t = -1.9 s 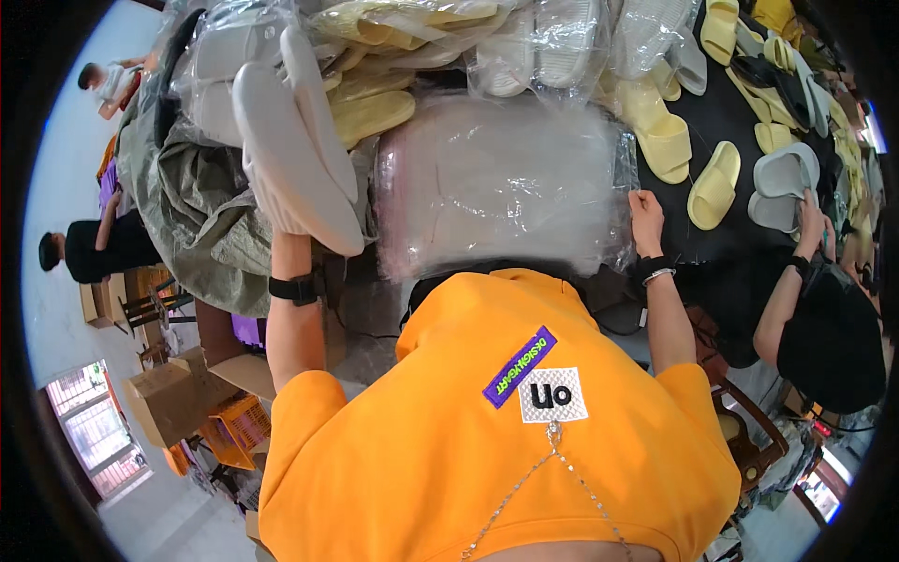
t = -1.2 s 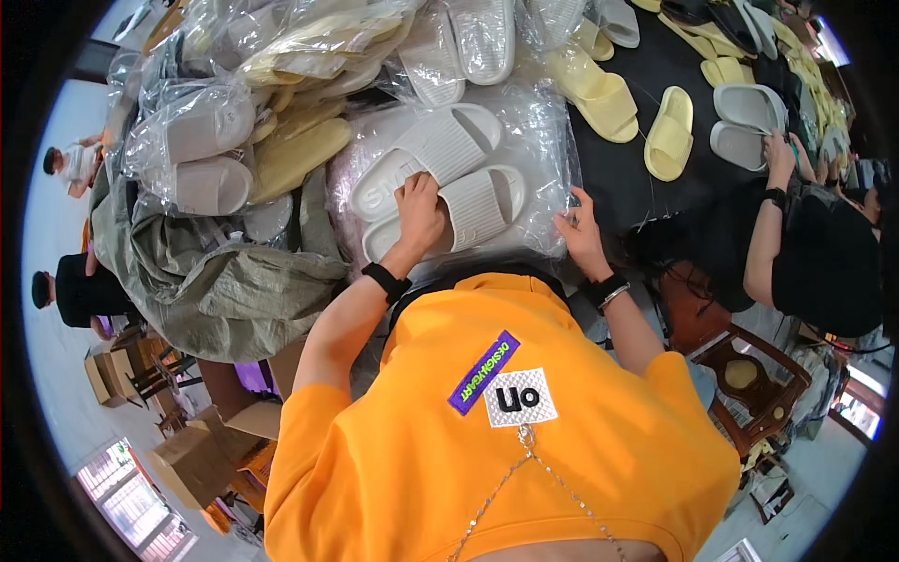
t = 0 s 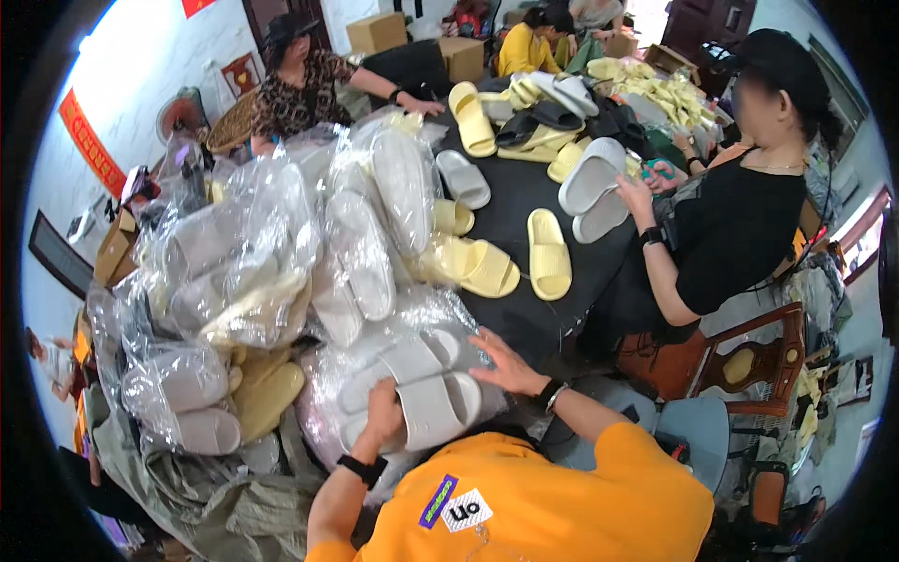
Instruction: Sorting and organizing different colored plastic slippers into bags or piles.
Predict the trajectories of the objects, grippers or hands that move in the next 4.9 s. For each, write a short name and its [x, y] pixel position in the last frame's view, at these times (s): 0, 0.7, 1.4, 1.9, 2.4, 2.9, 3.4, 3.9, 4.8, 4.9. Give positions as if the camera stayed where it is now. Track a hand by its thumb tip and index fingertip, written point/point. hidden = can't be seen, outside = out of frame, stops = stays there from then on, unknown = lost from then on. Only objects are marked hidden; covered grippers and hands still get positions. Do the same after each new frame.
pair of light gray slippers: [414, 393] [519, 278] [478, 206] stops
pair of light gray slippers: [351, 270] [351, 270] [351, 270] [376, 284] [425, 369] [440, 363] [418, 373] [415, 376] [252, 431] [251, 432]
clear plastic bag: [351, 274] [351, 274] [351, 274] [371, 286] [410, 378] [419, 376] [405, 378] [409, 375] [391, 386] [390, 387]
left hand: [400, 395]/[401, 387] [387, 381]/[385, 371] [342, 342]/[323, 340] [341, 338]/[331, 328] [359, 425]/[374, 425] [356, 417]/[359, 406] [389, 390]/[394, 362] [408, 384]/[404, 368] [258, 433]/[263, 422] [253, 433]/[257, 421]
right hand: [473, 381]/[468, 344] [569, 264]/[566, 249] [405, 284]/[414, 264] [392, 313]/[399, 285] [393, 377]/[367, 346] [490, 327]/[494, 316] [472, 334]/[467, 322] [482, 338]/[483, 348] [482, 348]/[475, 345] [478, 349]/[472, 346]

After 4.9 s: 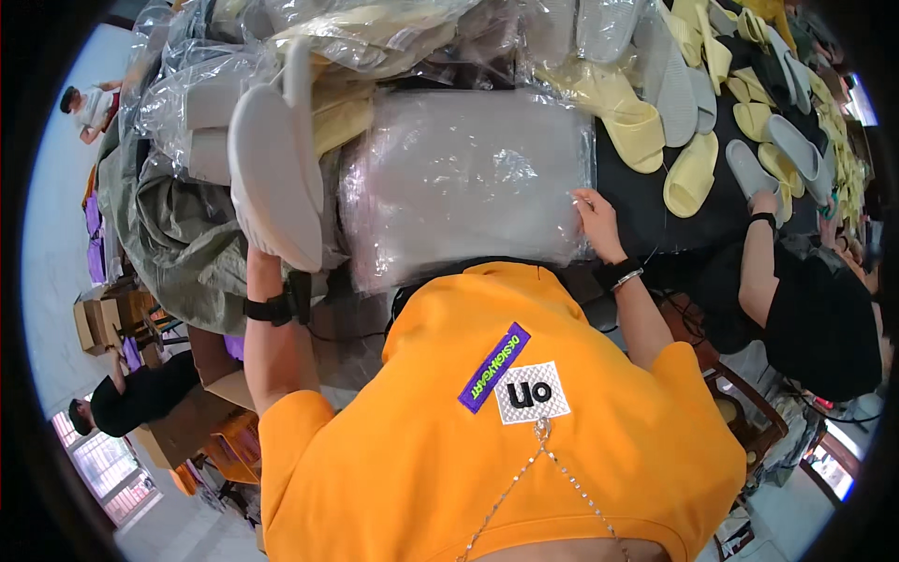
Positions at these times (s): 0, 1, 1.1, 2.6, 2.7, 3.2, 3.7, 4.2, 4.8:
pair of light gray slippers: [278, 166] [473, 184] [502, 171] [810, 51] [795, 119] stops
pair of light gray slippers: [582, 31] [582, 31] [582, 31] [582, 31] [582, 31] outside [483, 135] [484, 180] [500, 177]
clear plastic bag: [475, 183] [483, 166] [483, 166] [483, 166] [483, 166] [483, 166] hidden hidden hidden
clear plastic bag: [582, 37] [582, 37] [582, 37] [582, 37] [582, 37] outside [492, 135] [485, 184] [502, 181]
left hand: [280, 168]/[292, 156] [443, 190]/[439, 170] [485, 172]/[492, 158] [442, 186]/[445, 172] [453, 204]/[456, 193] [450, 212]/[452, 205] [347, 151]/[405, 122] [411, 182]/[421, 181] [488, 173]/[482, 147]
right hand: [580, 202]/[574, 194] [560, 241]/[559, 220] [556, 242]/[553, 219] [743, 110]/[759, 125] [669, 75]/[688, 76] [603, 42]/[605, 32] [542, 209]/[518, 199] [566, 193]/[544, 191] [558, 239]/[554, 249]

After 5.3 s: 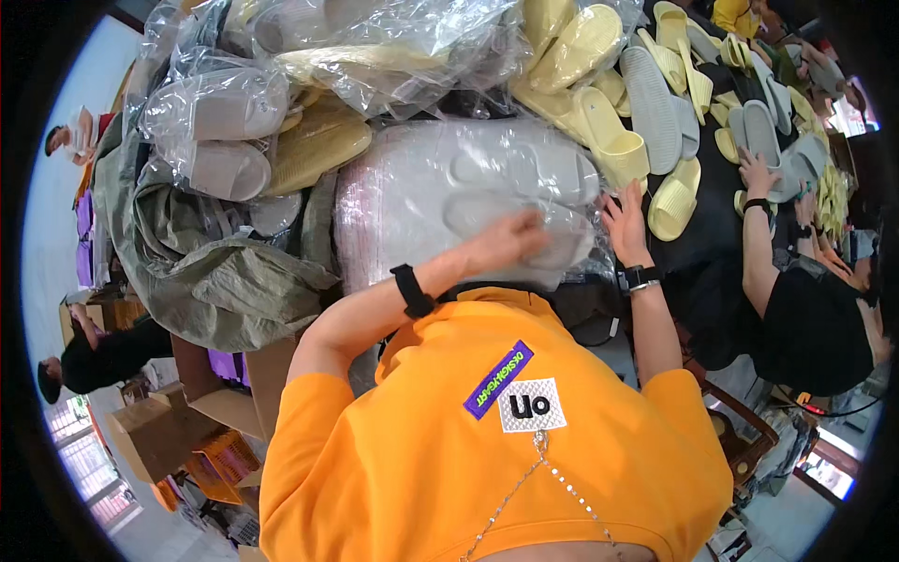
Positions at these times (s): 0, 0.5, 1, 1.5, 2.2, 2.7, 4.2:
pair of light gray slippers: [520, 200] [505, 207] [489, 199] [469, 204] [327, 202] [516, 206] [379, 212]
clear plastic bag: [513, 200] [493, 207] [482, 202] [482, 202] [472, 207] [462, 195] [462, 195]
left hand: [540, 230]/[541, 229] [442, 233]/[450, 230] [460, 226]/[471, 185] [463, 209]/[466, 192] [293, 205]/[305, 191] [495, 204]/[494, 188] [364, 231]/[367, 214]
right hand: [629, 186]/[633, 181] [583, 188]/[601, 174] [567, 235]/[578, 214] [575, 245]/[579, 231] [573, 241]/[576, 224] [537, 260]/[537, 243] [539, 273]/[544, 248]

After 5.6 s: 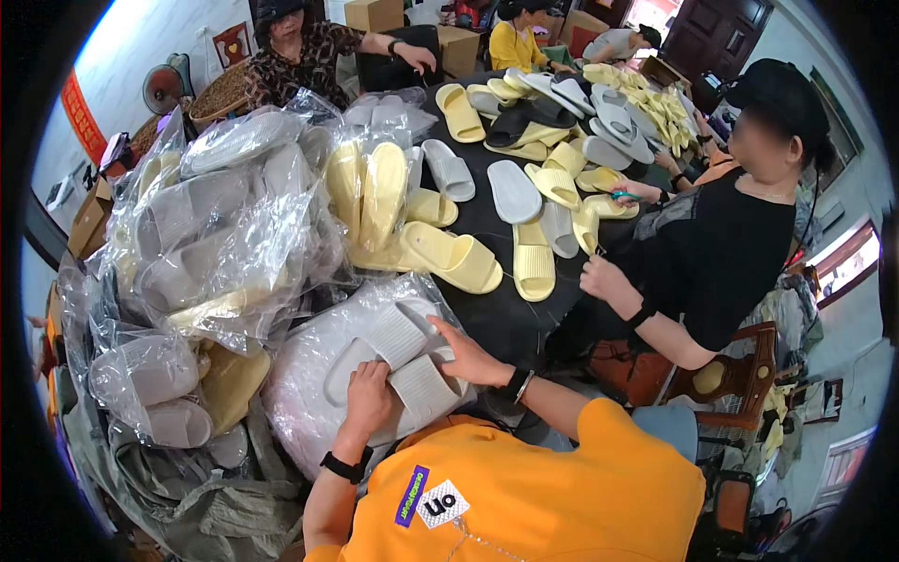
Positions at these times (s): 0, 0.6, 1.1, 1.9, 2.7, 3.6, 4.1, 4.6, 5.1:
pair of light gray slippers: [400, 368] [444, 204] [427, 212] stops
pair of light gray slippers: [152, 391] [152, 391] [152, 391] [180, 390] [375, 363] [386, 362] [368, 363] stops
clear plastic bag: [143, 385] [143, 385] [143, 385] [170, 388] [368, 363] [377, 363] [365, 367] [359, 369] [370, 362]
left hand: [383, 385]/[388, 374] [346, 387]/[333, 370] [262, 340]/[232, 329] [190, 393]/[175, 398] [318, 381]/[309, 374] [319, 388]/[308, 367] [327, 389]/[309, 366] [361, 384]/[356, 358] [368, 370]/[365, 353]
right hand: [442, 361]/[429, 320] [508, 215]/[516, 190] [394, 368]/[382, 353] [410, 395]/[391, 379] [435, 337]/[439, 320] [434, 340]/[435, 322] [431, 358]/[433, 307] [428, 350]/[432, 312] [459, 348]/[458, 341]

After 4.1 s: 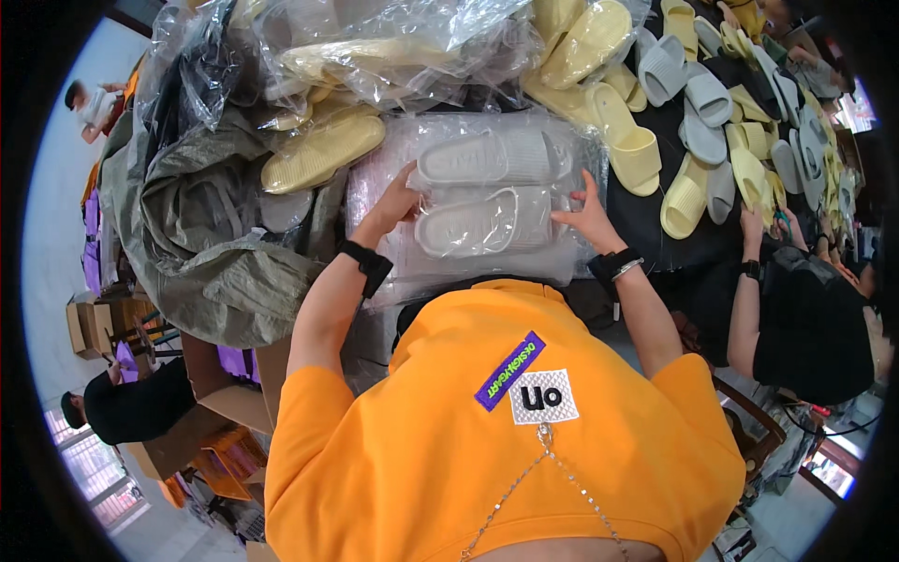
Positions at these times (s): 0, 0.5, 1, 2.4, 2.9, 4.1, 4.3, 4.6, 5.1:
pair of light gray slippers: [486, 190] [489, 189] [486, 188] [451, 199] [450, 199] [511, 222] [489, 192] [438, 145] [403, 214]
clear plastic bag: [489, 191] [485, 188] [499, 188] [501, 190] [504, 190] [510, 186] stops
left hand: [428, 194]/[418, 163] [472, 205]/[481, 177] [482, 196]/[489, 178] [433, 206]/[446, 192] [434, 205]/[447, 191] [467, 217]/[472, 188] [482, 192]/[492, 179] [427, 149]/[433, 138] [387, 228]/[389, 210]
right hand: [553, 221]/[580, 176] [554, 212]/[576, 180] [578, 230]/[579, 222] [571, 128]/[575, 128] [601, 125]/[602, 119] [506, 252]/[503, 216] [513, 270]/[510, 234] [514, 272]/[517, 227] [524, 264]/[526, 212]

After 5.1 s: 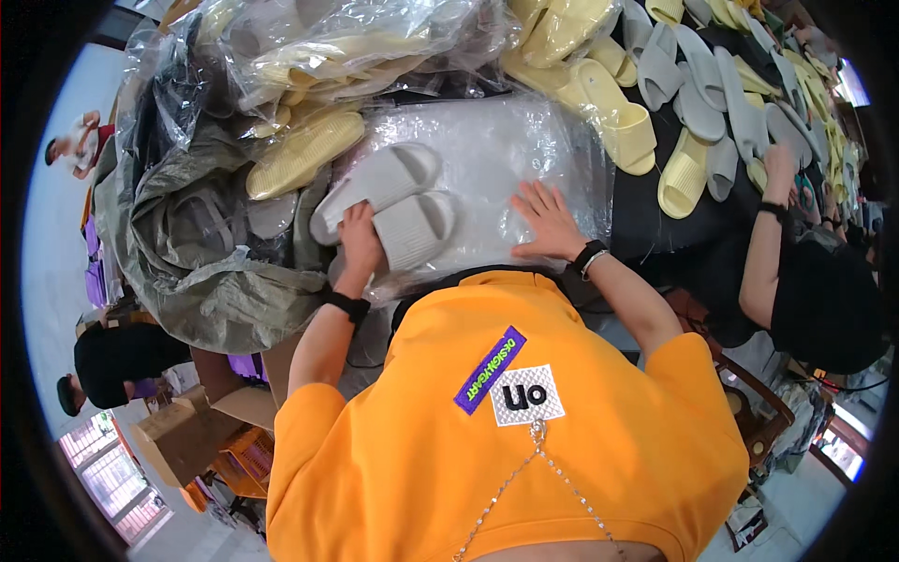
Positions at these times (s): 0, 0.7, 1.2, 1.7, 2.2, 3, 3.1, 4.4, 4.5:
pair of light gray slippers: [391, 208] [509, 184] [716, 69] [675, 55] stops
bagged pair of yellow slippers: [330, 70] [330, 70] [330, 70] [326, 54] [413, 180] [486, 167] [482, 179] [498, 188] [497, 190]
left hand: [376, 223]/[377, 205] [478, 194]/[483, 166] [416, 171]/[410, 150] [306, 70]/[306, 42] [298, 51]/[311, 40] [352, 124]/[368, 115] [356, 156]/[370, 148] [403, 195]/[398, 192] [393, 194]/[390, 194]
right hand: [518, 251]/[517, 197] [551, 214]/[547, 174] [695, 105]/[724, 107] [519, 166]/[512, 144] [489, 231]/[472, 150] [561, 152]/[517, 153] [579, 168]/[553, 156] [566, 207]/[570, 185] [566, 210]/[568, 186]

